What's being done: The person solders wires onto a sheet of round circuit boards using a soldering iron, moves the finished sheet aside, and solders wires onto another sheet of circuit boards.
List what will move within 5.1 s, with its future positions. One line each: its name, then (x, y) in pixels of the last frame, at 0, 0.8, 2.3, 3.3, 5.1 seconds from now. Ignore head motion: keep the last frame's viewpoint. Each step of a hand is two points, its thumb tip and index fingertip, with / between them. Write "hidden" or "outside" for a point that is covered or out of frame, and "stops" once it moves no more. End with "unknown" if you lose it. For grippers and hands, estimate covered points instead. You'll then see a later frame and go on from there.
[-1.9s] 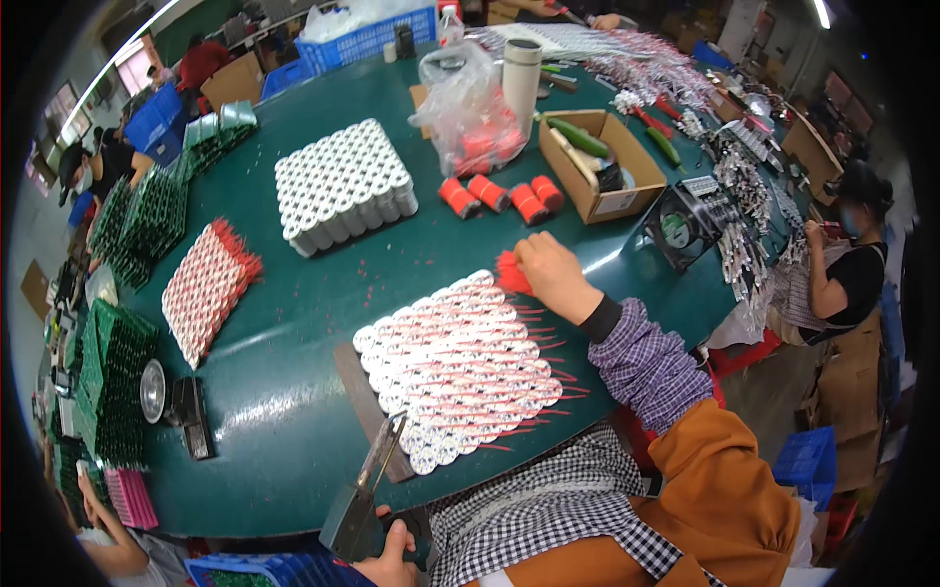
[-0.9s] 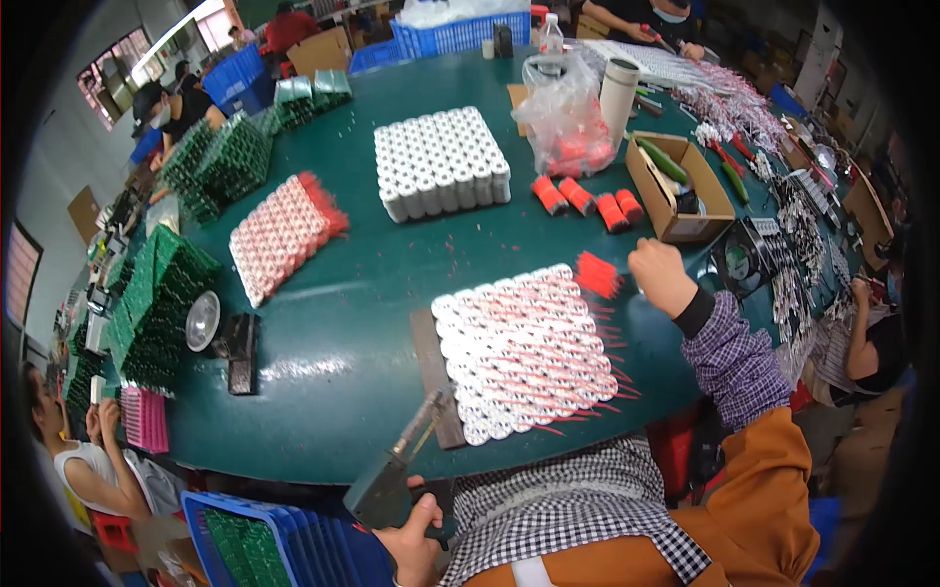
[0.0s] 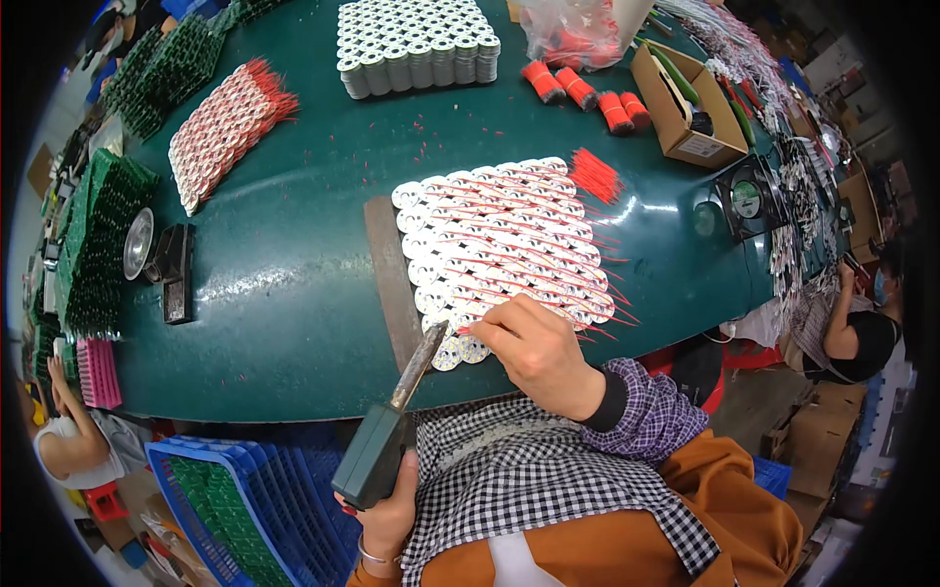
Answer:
dark green soldering iron: (383, 431) (386, 430) (374, 441) (400, 441) (384, 453)
small bunch of red wires: (473, 327) (464, 331) (464, 333) (480, 343) (484, 363)
left hand: (409, 460)/(378, 433) (415, 459)/(387, 435) (401, 464)/(377, 443) (421, 465)/(409, 452) (413, 480)/(380, 454)
right hand: (493, 344)/(481, 332) (490, 345)/(476, 331) (491, 344)/(476, 330) (507, 359)/(494, 345) (499, 365)/(501, 361)

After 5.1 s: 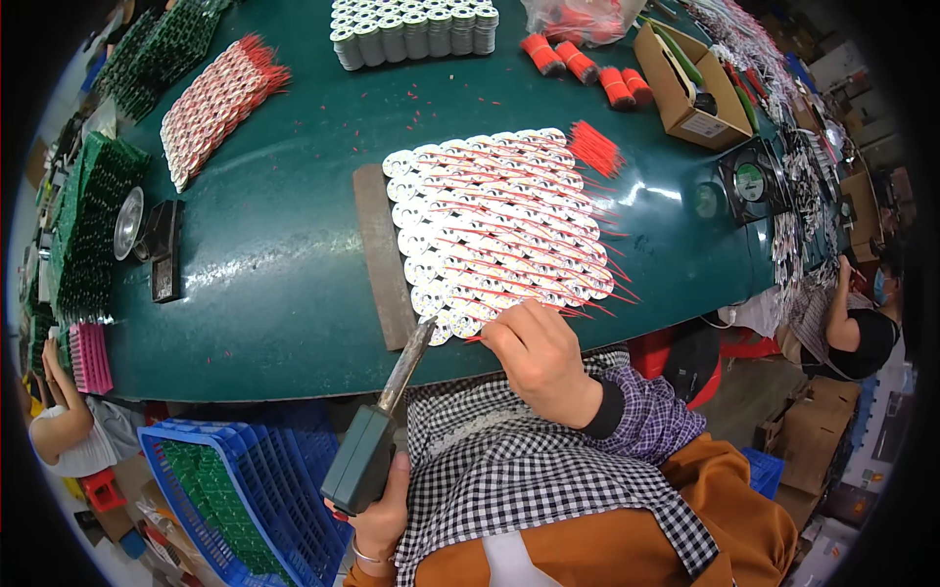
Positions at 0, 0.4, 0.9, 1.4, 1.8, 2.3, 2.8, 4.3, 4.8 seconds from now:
small bunch of red wires: (476, 339) (470, 331) (466, 330) (467, 330) (450, 332) (442, 326) (443, 325) (438, 334) (437, 336)
left hand: (402, 462)/(367, 435) (406, 461)/(375, 433) (410, 457)/(393, 443) (398, 469)/(370, 447) (391, 468)/(358, 443) (399, 462)/(373, 438) (401, 457)/(386, 446) (393, 472)/(359, 447) (398, 466)/(380, 457)
right hand: (492, 342)/(494, 337) (493, 340)/(482, 331) (490, 342)/(479, 329) (490, 343)/(481, 329) (476, 341)/(464, 331) (467, 334)/(456, 328) (468, 334)/(455, 326) (459, 340)/(449, 335) (458, 341)/(449, 336)

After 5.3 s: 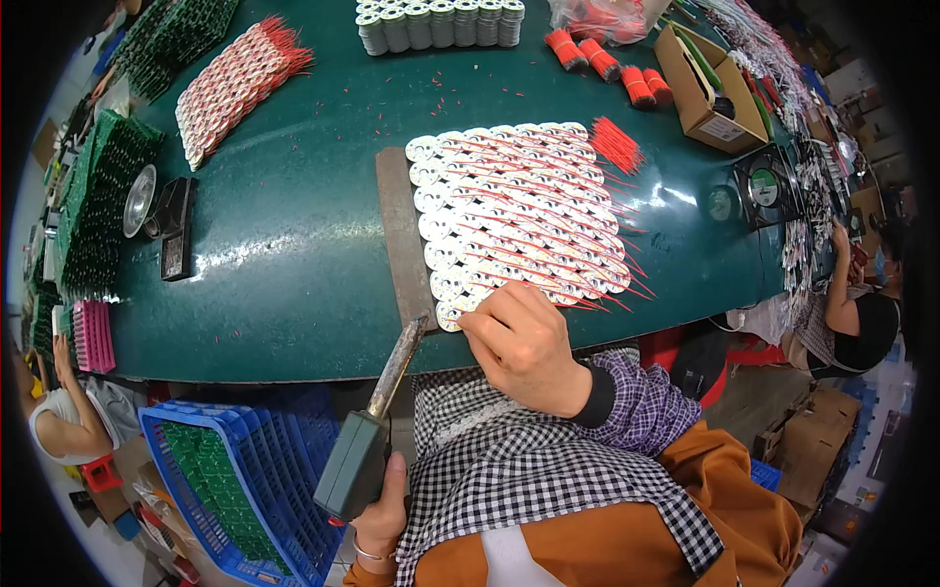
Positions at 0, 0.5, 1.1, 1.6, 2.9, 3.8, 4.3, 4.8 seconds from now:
dark green soldering iron: (361, 437) (343, 409) (345, 393) (338, 389) (365, 408) (354, 412) (376, 400) (381, 391)
small bunch of red wires: (455, 321) (497, 332) (497, 332) (497, 332) hidden hidden hidden hidden
small bunch of red wires: hidden hidden hidden (612, 125) (462, 291) stops
left hand: (391, 459)/(361, 437) (367, 432)/(337, 412) (386, 415)/(356, 384) (369, 406)/(338, 386) (396, 437)/(362, 409) (385, 435)/(361, 418) (402, 429)/(379, 407) (406, 421)/(388, 408)
right hand: (476, 329)/(470, 323) (563, 267)/(563, 258) (613, 138)/(618, 135) (625, 128)/(625, 128) (487, 305)/(470, 291) (485, 305)/(478, 295) stops

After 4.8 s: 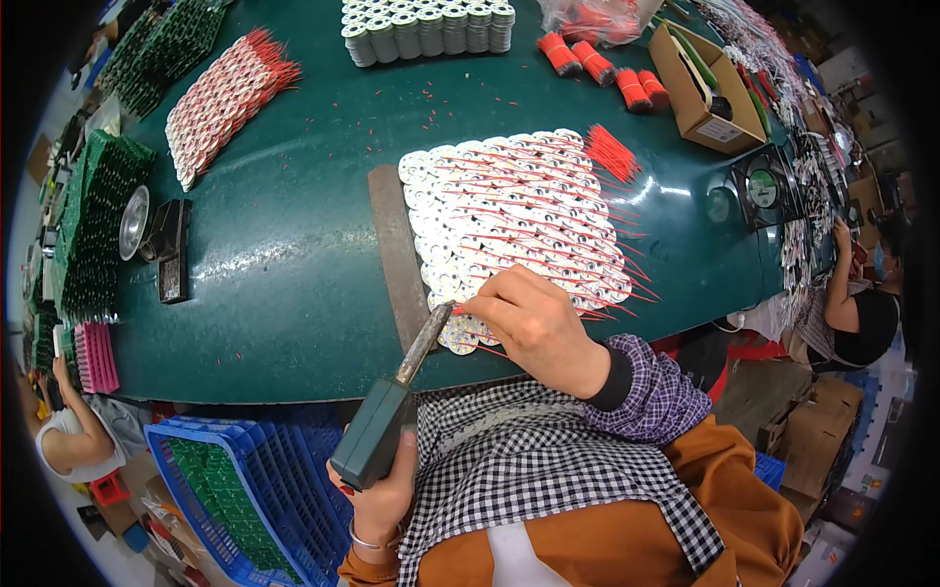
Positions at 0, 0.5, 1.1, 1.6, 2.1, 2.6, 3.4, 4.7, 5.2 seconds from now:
dark green soldering iron: (383, 408) (359, 429) (375, 425) (380, 422) (356, 435) (363, 411) (374, 406) (360, 415) (367, 405)
small bunch of red wires: (460, 305) (462, 310) (455, 319) (459, 321) (461, 323) (453, 289) (448, 291) (451, 295) (456, 284)
left hand: (409, 436)/(391, 424) (388, 454)/(358, 430) (404, 454)/(375, 429) (409, 452)/(384, 430) (386, 456)/(360, 438) (392, 440)/(360, 412) (401, 432)/(378, 412) (393, 436)/(371, 421) (396, 432)/(368, 404)
right hand: (484, 319)/(475, 310) (486, 319)/(473, 308) (482, 332)/(468, 318) (488, 334)/(474, 323) (491, 334)/(479, 325) (477, 305)/(468, 293) (477, 304)/(461, 291) (477, 307)/(468, 298) (484, 296)/(473, 283)

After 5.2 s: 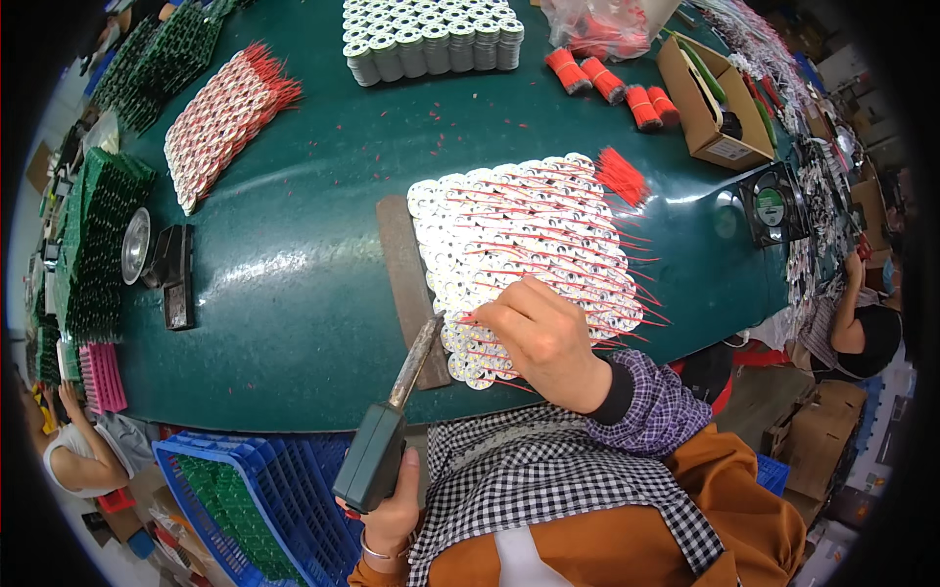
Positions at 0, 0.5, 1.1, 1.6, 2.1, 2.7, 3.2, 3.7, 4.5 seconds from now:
dark green soldering iron: (380, 431) (393, 419) (374, 429) (372, 413) (383, 407) (369, 416) (385, 398) (372, 410) (361, 390)
small bunch of red wires: (468, 317) (467, 314) (466, 319) (454, 295) (452, 296) (456, 298) (460, 284) (460, 282) hidden
left hand: (410, 457)/(382, 431) (418, 444)/(400, 430) (403, 449)/(374, 425) (401, 439)/(373, 412) (407, 434)/(385, 416) (395, 437)/(371, 414) (410, 427)/(384, 400) (403, 432)/(380, 414) (391, 419)/(362, 393)
right hand: (496, 327)/(485, 316) (497, 325)/(484, 315) (496, 324)/(485, 315) (472, 304)/(469, 298) (477, 306)/(466, 299) (481, 308)/(469, 298) (481, 298)/(475, 289) (484, 300)/(477, 291) (459, 270)/(459, 267)

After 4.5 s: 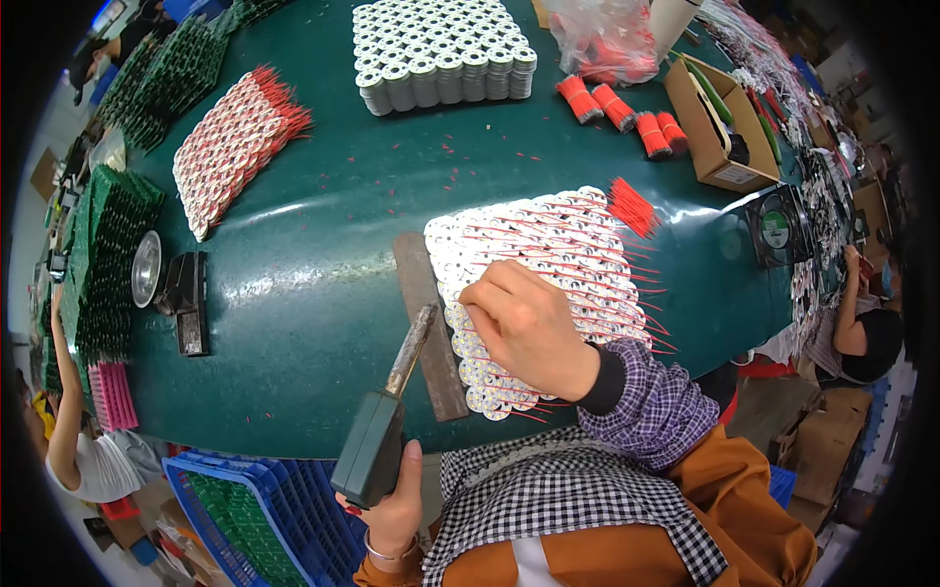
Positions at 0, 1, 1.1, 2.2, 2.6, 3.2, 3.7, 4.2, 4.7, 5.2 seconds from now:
dark green soldering iron: (379, 420) (369, 428) (369, 428) (355, 419) (346, 417) (358, 427) (366, 436) (369, 400) (359, 423) (354, 425)
left hand: (409, 447)/(380, 423) (403, 444)/(379, 428) (401, 445)/(377, 429) (399, 455)/(383, 428) (402, 466)/(385, 427) (413, 460)/(395, 429) (407, 449)/(388, 439) (411, 414)/(391, 407) (403, 435)/(384, 430) (414, 419)/(397, 405)
right hand: (475, 306)/(475, 303) (473, 307)/(475, 304) (473, 307)/(475, 305) (486, 379)/(482, 304) (630, 205)/(630, 186) (618, 193)/(625, 191) (624, 193)/(632, 189) stops

